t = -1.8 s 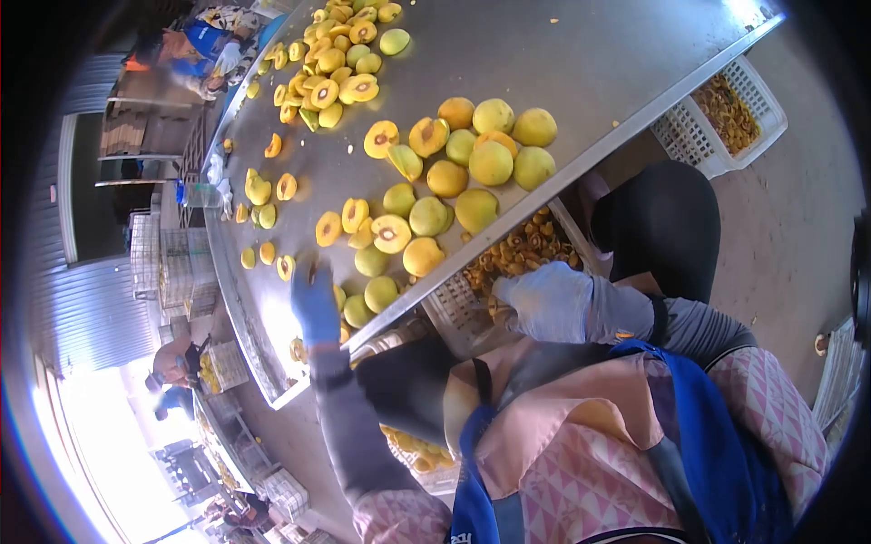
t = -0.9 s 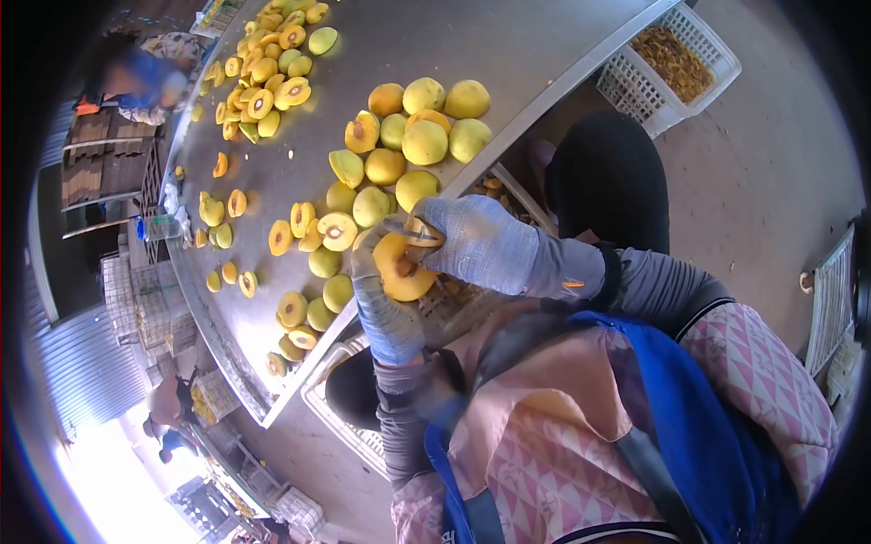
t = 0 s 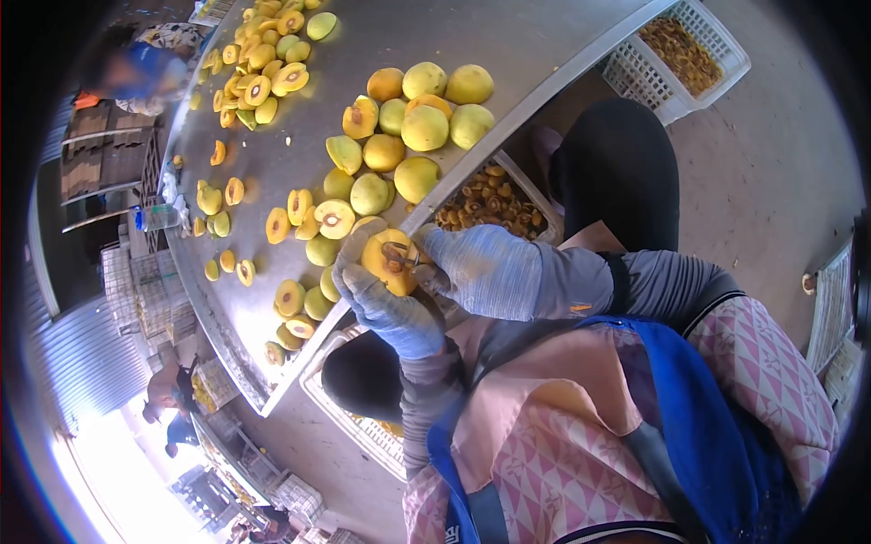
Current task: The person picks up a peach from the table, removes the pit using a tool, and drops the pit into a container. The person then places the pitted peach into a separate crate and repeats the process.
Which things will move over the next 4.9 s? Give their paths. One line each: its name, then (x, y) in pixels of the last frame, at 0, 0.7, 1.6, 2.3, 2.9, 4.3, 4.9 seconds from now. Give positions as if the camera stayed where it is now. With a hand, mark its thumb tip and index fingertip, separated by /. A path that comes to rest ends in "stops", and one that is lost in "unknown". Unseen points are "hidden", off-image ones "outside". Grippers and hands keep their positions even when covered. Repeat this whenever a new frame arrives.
pitting tool with wooden handle: (414, 258) (419, 261) (426, 266) (422, 274) (425, 280) (426, 278) (438, 258)
orange-yellow peach half: (391, 261) (396, 256) (410, 256) (411, 258) (410, 270) hidden hidden
left hand: (355, 266)/(359, 236) (392, 247)/(365, 240) (378, 237)/(392, 229) (387, 249)/(391, 239) (374, 251)/(398, 239) (289, 383)/(291, 384) (237, 214)/(214, 210)
right hand: (429, 280)/(421, 246) (422, 277)/(421, 250) (436, 285)/(435, 268) (434, 282)/(425, 262) (433, 285)/(441, 272) (432, 293)/(422, 262) (445, 287)/(439, 260)

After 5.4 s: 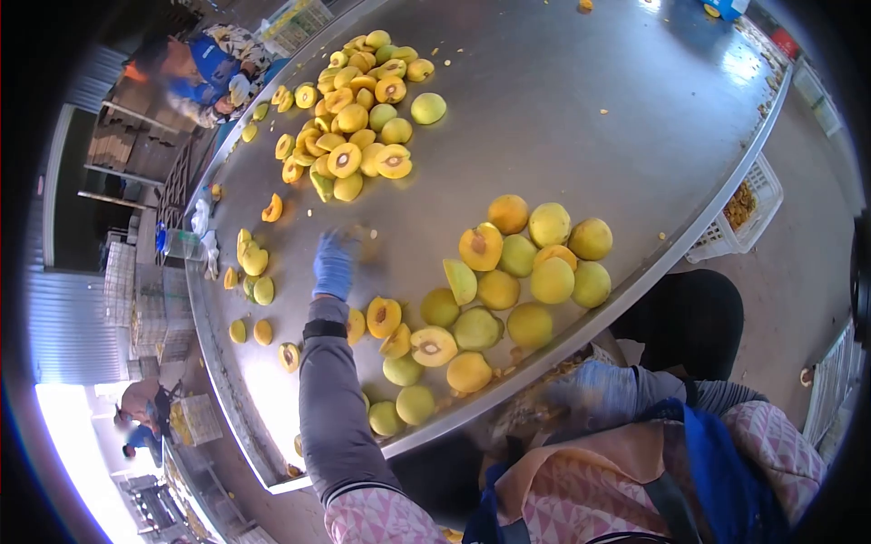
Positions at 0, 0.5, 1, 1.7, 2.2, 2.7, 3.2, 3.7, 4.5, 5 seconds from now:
pitting tool with wooden handle: (547, 403) (489, 131) (345, 106) (433, 234) (591, 209) (622, 256) (584, 395) (555, 402) (547, 445) (535, 428)
orange-yellow peach half: (358, 242) (397, 241) (397, 241) (417, 304) hidden hidden hidden hidden hidden hidden
bunch of peach halves: (357, 162) (357, 162) (347, 143) (453, 274) (473, 292) (436, 305) stops
yellow peach half: hidden hidden hidden hidden hidden (606, 300) (558, 430) (535, 435) (500, 437) (532, 444)
left hand: (354, 237)/(345, 223) (332, 185)/(310, 171) (343, 127)/(321, 120) (409, 269)/(403, 251) (434, 329)/(422, 304) (533, 429)/(526, 398) (547, 464)/(527, 421) (517, 452)/(519, 411) (468, 438)/(489, 405) (533, 455)/(512, 409)
right hand: (553, 423)/(536, 400) (499, 145)/(491, 129) (346, 119)/(335, 108) (445, 255)/(433, 233) (605, 227)/(592, 208) (620, 290)/(592, 275) (575, 423)/(551, 404) (548, 425)/(550, 403) (553, 471)/(545, 445) (538, 443)/(538, 415)

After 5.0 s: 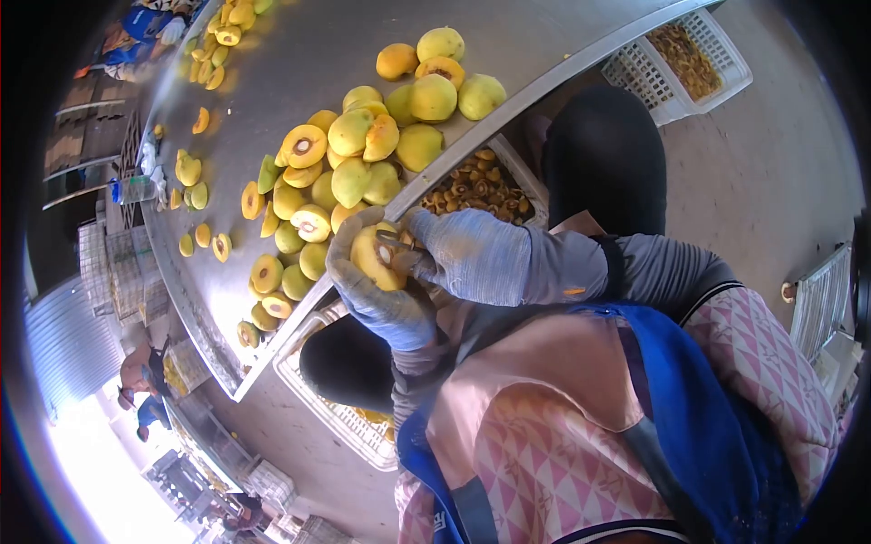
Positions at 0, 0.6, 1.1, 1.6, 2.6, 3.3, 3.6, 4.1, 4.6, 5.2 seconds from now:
pitting tool with wooden handle: (403, 249) (411, 258) (413, 259) (418, 257) (417, 255) (435, 268) (429, 242) (375, 210) (402, 264) (404, 247)
yellow peach half: (380, 256) (390, 259) (394, 256) (402, 250) (391, 257) hidden hidden hidden hidden hidden
yellow-green peach half: (222, 246) (222, 246) (222, 246) (222, 246) (222, 246) (222, 246) (221, 244) (339, 253) (369, 260) (384, 247)
left hand: (368, 261)/(361, 219) (345, 261)/(373, 223) (370, 252)/(384, 221) (353, 229)/(402, 217) (337, 248)/(384, 225) (237, 342)/(243, 339) (227, 238)/(215, 241) (320, 236)/(338, 212) (313, 253)/(355, 215) (375, 231)/(351, 218)
right hand: (403, 264)/(412, 236) (414, 283)/(427, 252) (416, 284)/(427, 258) (434, 274)/(433, 250) (427, 261)/(435, 271) (440, 281)/(451, 260) (424, 263)/(434, 238) (365, 241)/(373, 208) (420, 311)/(411, 273) (419, 272)/(413, 233)

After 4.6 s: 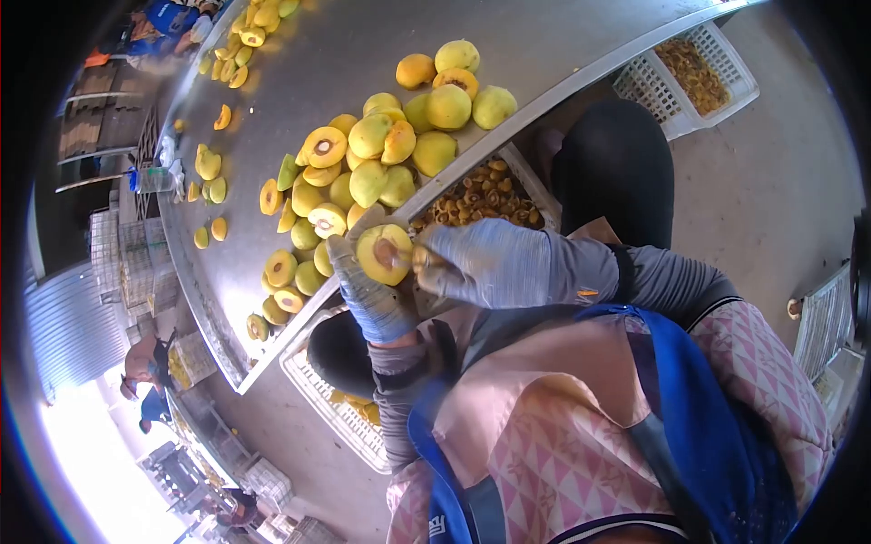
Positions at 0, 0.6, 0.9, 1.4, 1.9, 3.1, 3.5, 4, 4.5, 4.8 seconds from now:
pitting tool with wooden handle: (415, 258) (417, 244) (424, 258) (428, 257) (431, 252) (435, 258) (441, 251) (435, 260) (439, 261) (444, 262)
yellow-green peach half: (384, 253) (397, 243) (405, 247) (410, 243) (413, 241) (417, 245) (428, 238) (417, 249) (425, 247) (406, 270)
left hand: (331, 244)/(372, 213) (390, 228)/(368, 214) (375, 224)/(385, 209) (372, 222)/(401, 213) (381, 218)/(407, 216) (379, 233)/(406, 223) (394, 224)/(415, 217) (375, 233)/(405, 225) (391, 239)/(414, 225) (350, 258)/(391, 234)
right hand: (429, 302)/(423, 268) (430, 268)/(426, 232) (436, 277)/(435, 249) (435, 274)/(430, 257) (451, 272)/(443, 248) (444, 271)/(444, 246) (450, 267)/(448, 245) (448, 277)/(445, 255) (444, 273)/(434, 266) (460, 277)/(458, 255)

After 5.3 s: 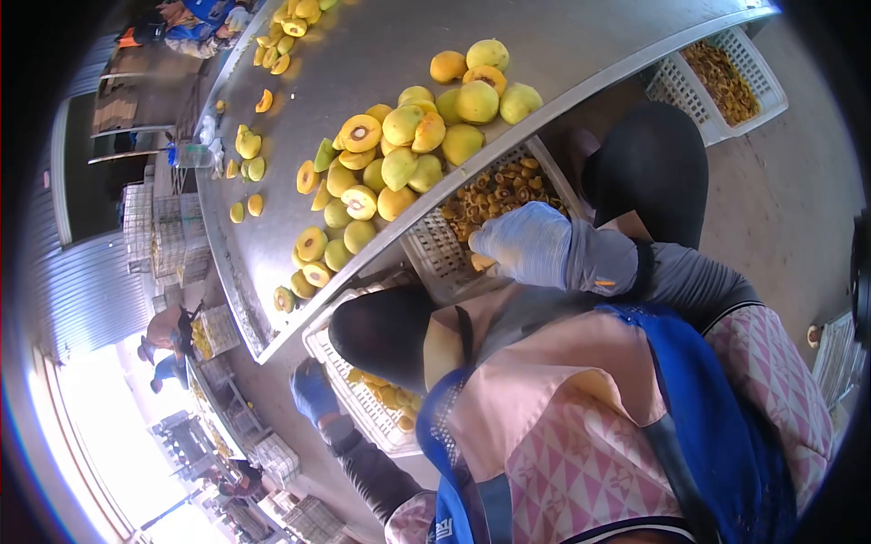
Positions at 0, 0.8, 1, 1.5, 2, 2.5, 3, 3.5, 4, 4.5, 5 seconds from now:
pitting tool with wooden handle: (480, 257) (448, 212) (436, 194) (444, 253) (439, 223) (442, 229) (447, 234) (450, 229) (456, 238) (451, 241) (467, 269)
pale yellow peach half: (358, 203) (359, 196) (408, 224) (431, 224) (416, 224) (422, 227) (429, 229) (433, 217) (440, 224) (439, 227) (439, 252)
left hand: (313, 362)/(308, 362) (365, 199)/(340, 188) (425, 220)/(402, 200) (383, 211)/(422, 192) (365, 222)/(392, 194) (381, 215)/(406, 197) (380, 212)/(421, 197) (397, 204)/(414, 188) (415, 211)/(422, 199) (414, 214)/(423, 201) (411, 238)/(417, 227)
right hand: (494, 268)/(481, 245) (446, 236)/(444, 204) (426, 218)/(425, 183) (443, 273)/(440, 248) (446, 246)/(451, 216) (454, 256)/(450, 223) (459, 256)/(456, 225) (455, 245)/(455, 220) (458, 257)/(456, 250) (459, 244)/(459, 237) (456, 263)/(471, 283)

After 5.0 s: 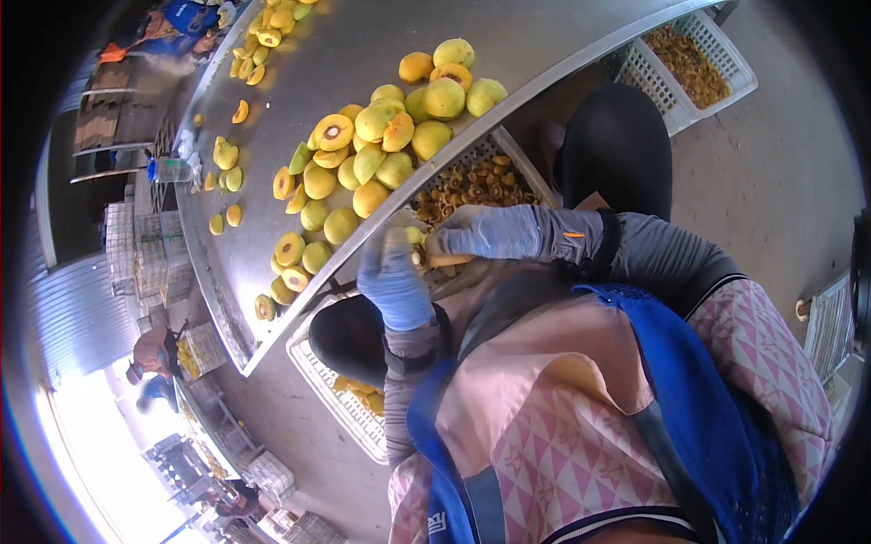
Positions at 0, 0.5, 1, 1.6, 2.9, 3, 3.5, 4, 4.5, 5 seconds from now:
pitting tool with wooden handle: (441, 257) (445, 252) (440, 231) (404, 206) (417, 213) (420, 217) (420, 222) (422, 241) (422, 243) (432, 234)
pale yellow peach half: (412, 242) (303, 376) hidden hidden hidden hidden hidden hidden hidden hidden
yellow peach half: (320, 180) (320, 180) (319, 180) (370, 215) (395, 202) (400, 208) (405, 208) (407, 229) (345, 297) hidden
left hand: (383, 229)/(389, 219) (275, 366)/(290, 359) (332, 190)/(316, 164) (326, 204)/(365, 182) (347, 197)/(375, 180) (361, 194)/(383, 185) (373, 198)/(385, 188) (378, 219)/(392, 210) (328, 290)/(318, 274) (269, 265)/(263, 259)
right hand: (429, 250)/(445, 271) (451, 259)/(456, 243) (450, 244)/(458, 229) (409, 222)/(415, 200) (422, 228)/(422, 199) (425, 234)/(424, 206) (431, 230)/(438, 221) (426, 252)/(442, 239) (437, 256)/(425, 241) (462, 238)/(456, 221)

